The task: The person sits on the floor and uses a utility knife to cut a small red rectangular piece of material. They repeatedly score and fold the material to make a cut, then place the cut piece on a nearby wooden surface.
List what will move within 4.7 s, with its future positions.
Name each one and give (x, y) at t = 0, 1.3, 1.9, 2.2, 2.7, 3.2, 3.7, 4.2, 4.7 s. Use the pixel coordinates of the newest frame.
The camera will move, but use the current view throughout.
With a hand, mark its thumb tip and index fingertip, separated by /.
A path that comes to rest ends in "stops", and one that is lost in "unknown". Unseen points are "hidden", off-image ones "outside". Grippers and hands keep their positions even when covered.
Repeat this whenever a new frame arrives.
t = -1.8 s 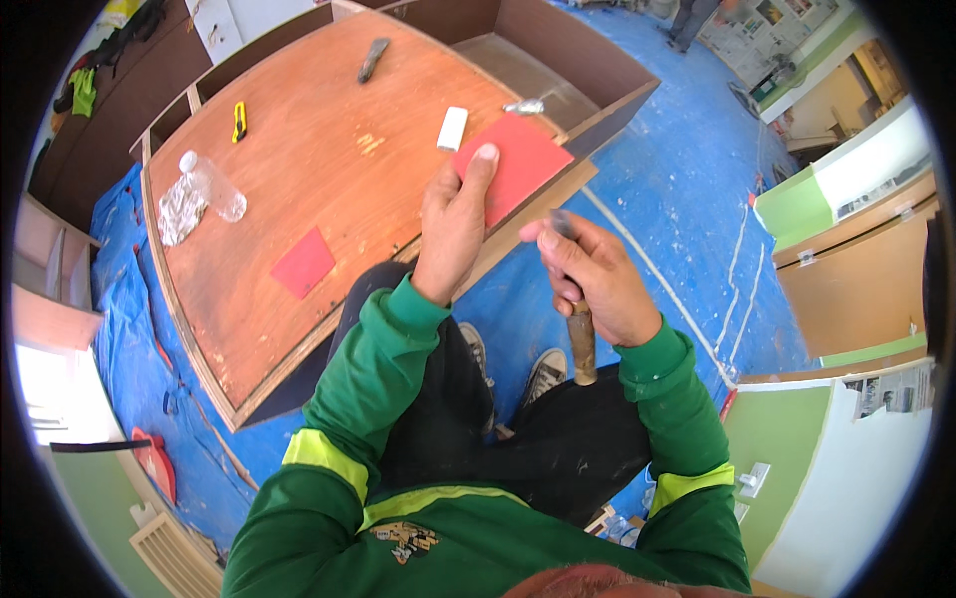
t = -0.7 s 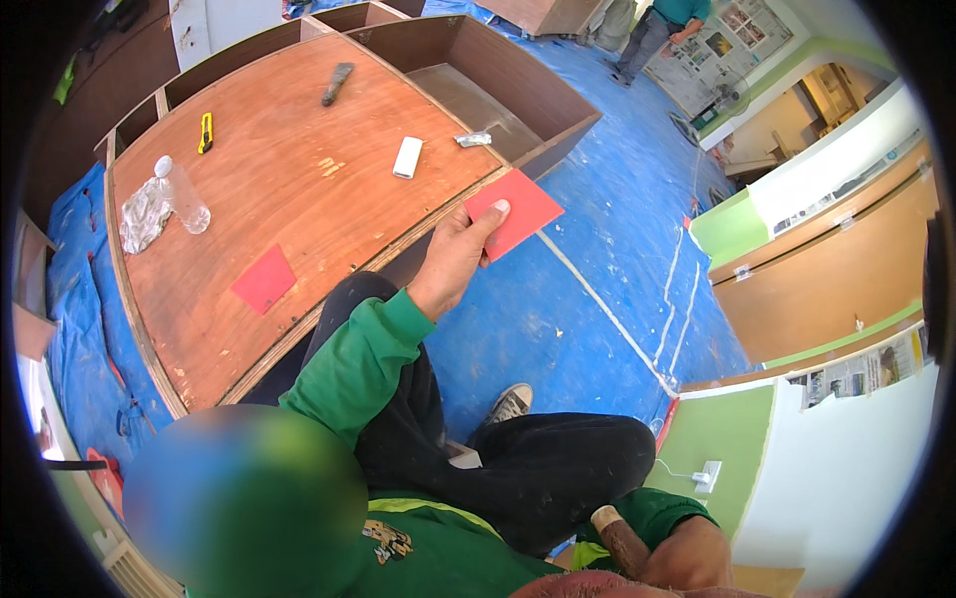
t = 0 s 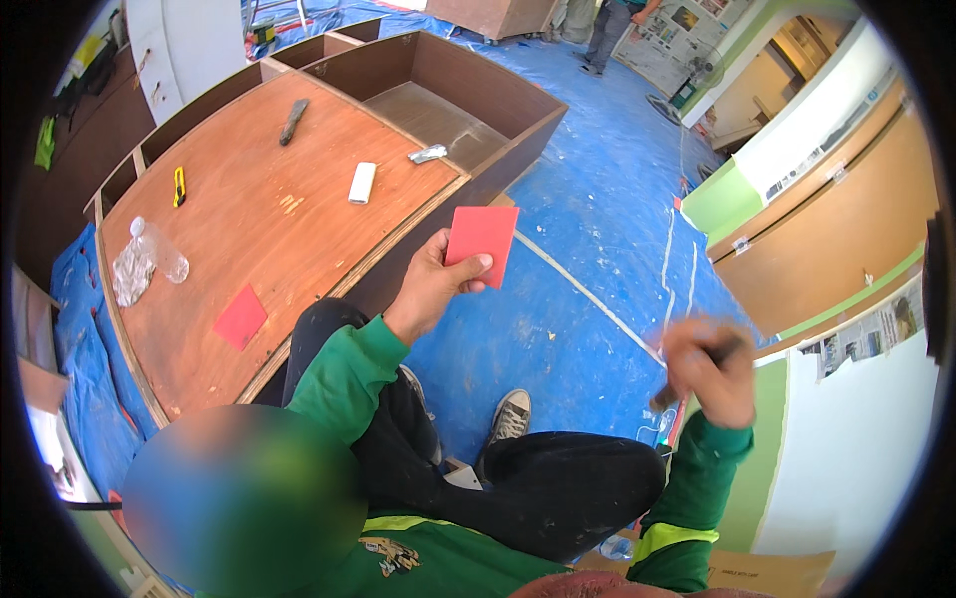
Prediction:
red sandpaper piece: (482, 244) (504, 301) (507, 301) (493, 278) (499, 279) (502, 299) (500, 311) (505, 299) (526, 333)
wooden-handled chisel: (695, 374) (552, 293) (559, 309) (603, 282) (571, 325) (571, 321) (557, 323) (560, 311) (574, 325)
left hand: (493, 253)/(488, 244) (482, 254)/(535, 289) (483, 258)/(531, 297) (478, 255)/(509, 264) (519, 325)/(498, 230) (511, 297)/(491, 245) (499, 286)/(496, 260) (505, 286)/(513, 278) (528, 316)/(529, 310)
right hand: (680, 381)/(665, 364) (526, 283)/(533, 286) (539, 308)/(546, 305) (578, 269)/(581, 272) (538, 290)/(533, 283) (539, 299)/(536, 299) (520, 300)/(525, 304) (531, 286)/(535, 294) (533, 304)/(540, 310)

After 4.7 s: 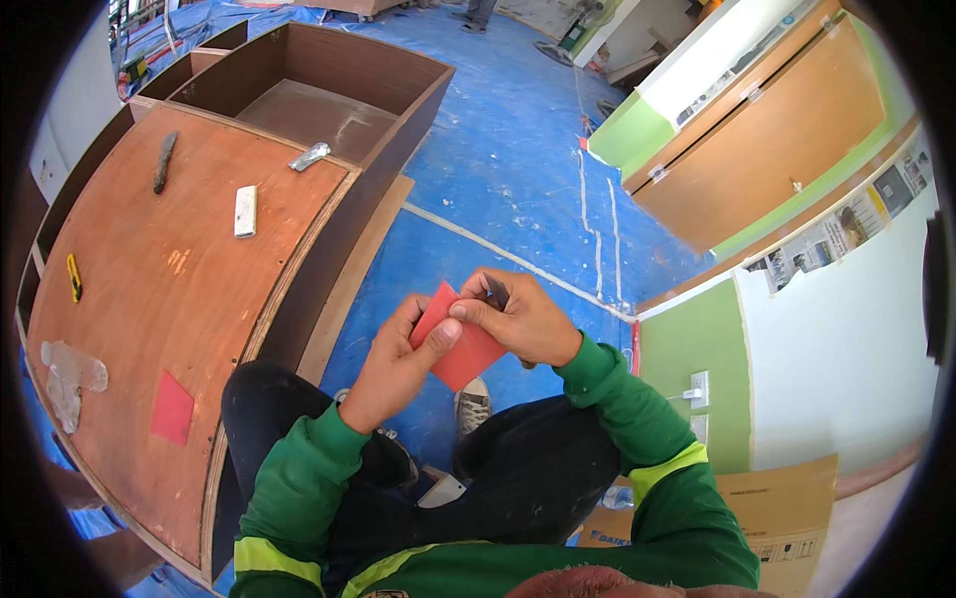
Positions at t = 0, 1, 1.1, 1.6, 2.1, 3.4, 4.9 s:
red sandpaper piece: (459, 341) (423, 306) (414, 303) (404, 294) (404, 300) (410, 309) (425, 321)
wooden-handled chisel: (509, 317) (481, 297) (494, 319) (511, 334) (488, 331) (480, 330) (491, 315)
left hand: (456, 324)/(454, 313) (396, 280)/(427, 289) (395, 275)/(422, 284) (387, 266)/(399, 271) (385, 271)/(400, 275) (392, 278)/(401, 282) (409, 286)/(418, 294)
right hand: (457, 307)/(466, 310) (442, 261)/(450, 284) (458, 262)/(456, 293) (472, 306)/(457, 295) (460, 329)/(451, 295) (461, 326)/(457, 305) (467, 307)/(467, 291)

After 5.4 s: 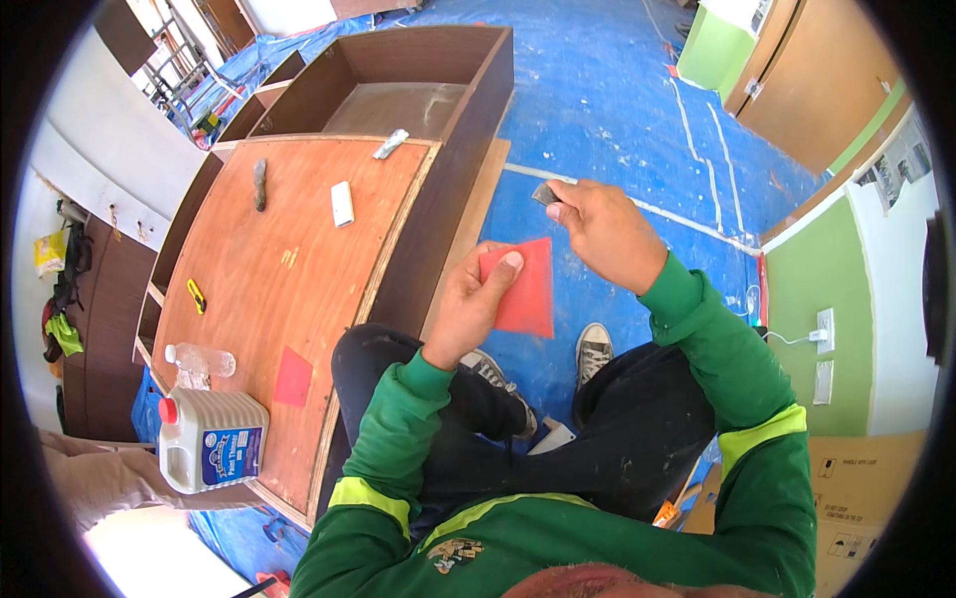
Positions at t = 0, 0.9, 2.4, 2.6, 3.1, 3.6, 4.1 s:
red sandpaper piece: (520, 287) (465, 303) (397, 271) stops
wooden-handled chisel: (580, 220) (566, 236) (596, 210) (579, 198) (602, 206) (580, 202) (577, 199)
left hand: (509, 251)/(519, 255) (480, 271)/(484, 261) (430, 255)/(413, 249) (423, 256)/(409, 249) (423, 251)/(409, 245) (420, 259)/(405, 245) (423, 262)/(410, 245)
right hand: (554, 209)/(556, 201) (563, 257)/(565, 244) (585, 220)/(593, 213) (568, 213)/(579, 209) (590, 225)/(601, 217) (574, 223)/(585, 211) (571, 220)/(582, 209)

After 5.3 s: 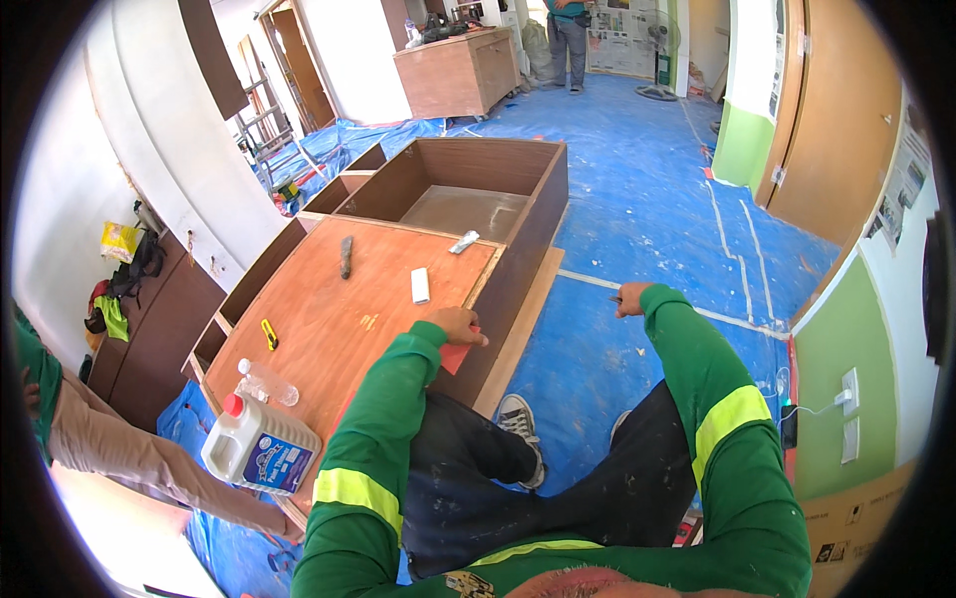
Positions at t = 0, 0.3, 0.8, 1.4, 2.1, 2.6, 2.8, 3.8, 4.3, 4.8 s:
red sandpaper piece: (454, 354) (454, 354) (454, 354) (453, 355) (453, 354) (453, 355) (452, 355) (453, 351) (464, 346) (490, 281)
left hand: (485, 343)/(472, 327) (486, 343)/(472, 327) (485, 343)/(471, 328) (485, 344)/(472, 328) (486, 343)/(472, 326) (485, 344)/(471, 328) (485, 344)/(471, 327) (483, 337)/(472, 331) (483, 321)/(484, 317) (473, 268)/(478, 261)

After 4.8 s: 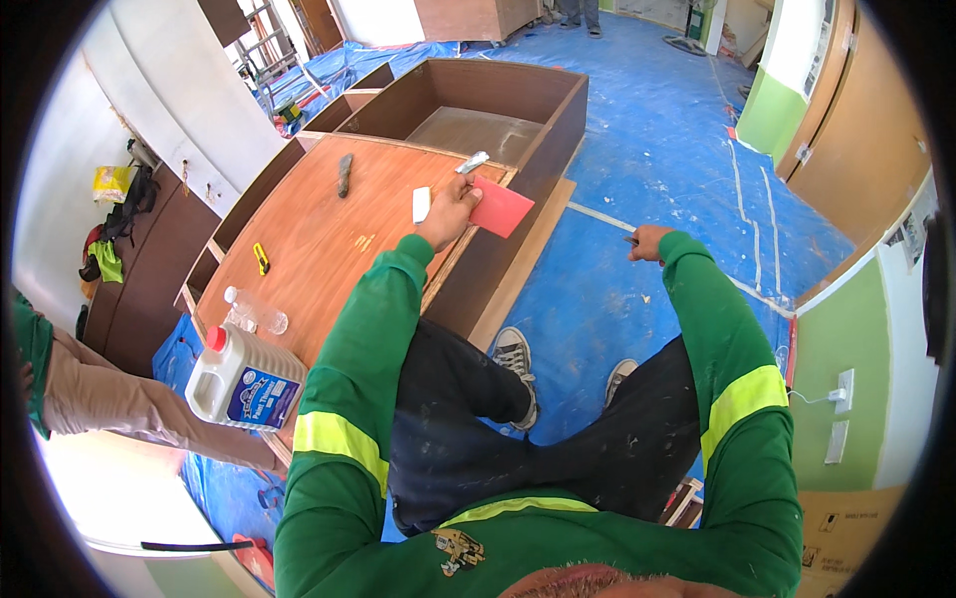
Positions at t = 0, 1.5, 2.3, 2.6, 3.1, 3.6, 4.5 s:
red sandpaper piece: (497, 206) (503, 228) (504, 239) (501, 235) (502, 241) (500, 236) (496, 232)
wooden-handled chisel: (636, 241) (559, 223) (554, 232) (553, 227) (553, 235) (551, 231) (569, 239)
left hand: (480, 191)/(486, 184) (515, 190)/(504, 199) (520, 198)/(509, 205) (516, 199)/(507, 204) (518, 201)/(510, 208) (515, 195)/(507, 202) (517, 193)/(512, 192)
right hand: (628, 258)/(640, 255) (539, 223)/(550, 225) (539, 230)/(550, 233) (539, 227)/(549, 229) (535, 235)/(547, 235) (534, 232)/(546, 231) (536, 227)/(527, 228)

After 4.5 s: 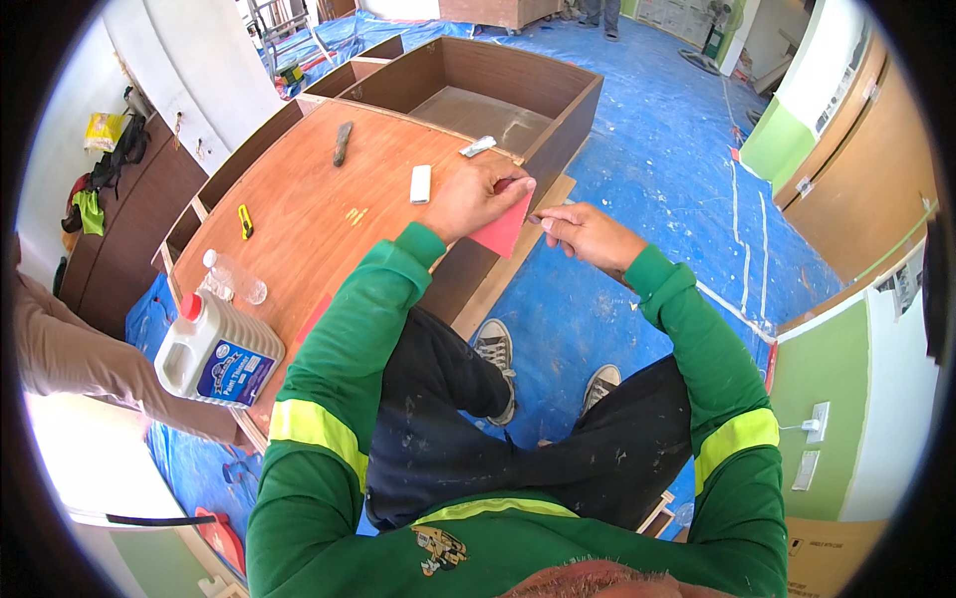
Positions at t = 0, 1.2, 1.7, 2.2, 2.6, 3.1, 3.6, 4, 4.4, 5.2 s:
red sandpaper piece: (502, 223) (505, 231) (503, 222) (506, 233) (506, 237) (511, 234) (516, 230) (513, 215) stops
left hand: (530, 185)/(523, 183) (536, 192)/(527, 188) (534, 184)/(525, 177) (539, 193)/(532, 188) (541, 198)/(533, 193) (540, 188)/(534, 183) (540, 180)/(533, 171) (528, 165)/(520, 166) stops
right hand: (544, 223)/(532, 222) (544, 226)/(536, 238) (552, 225)/(542, 235) (549, 226)/(533, 233) (546, 231)/(534, 237) (541, 229)/(549, 244) (529, 210)/(536, 219) (546, 181)/(543, 198) (539, 195)/(537, 207) (547, 193)/(545, 204)

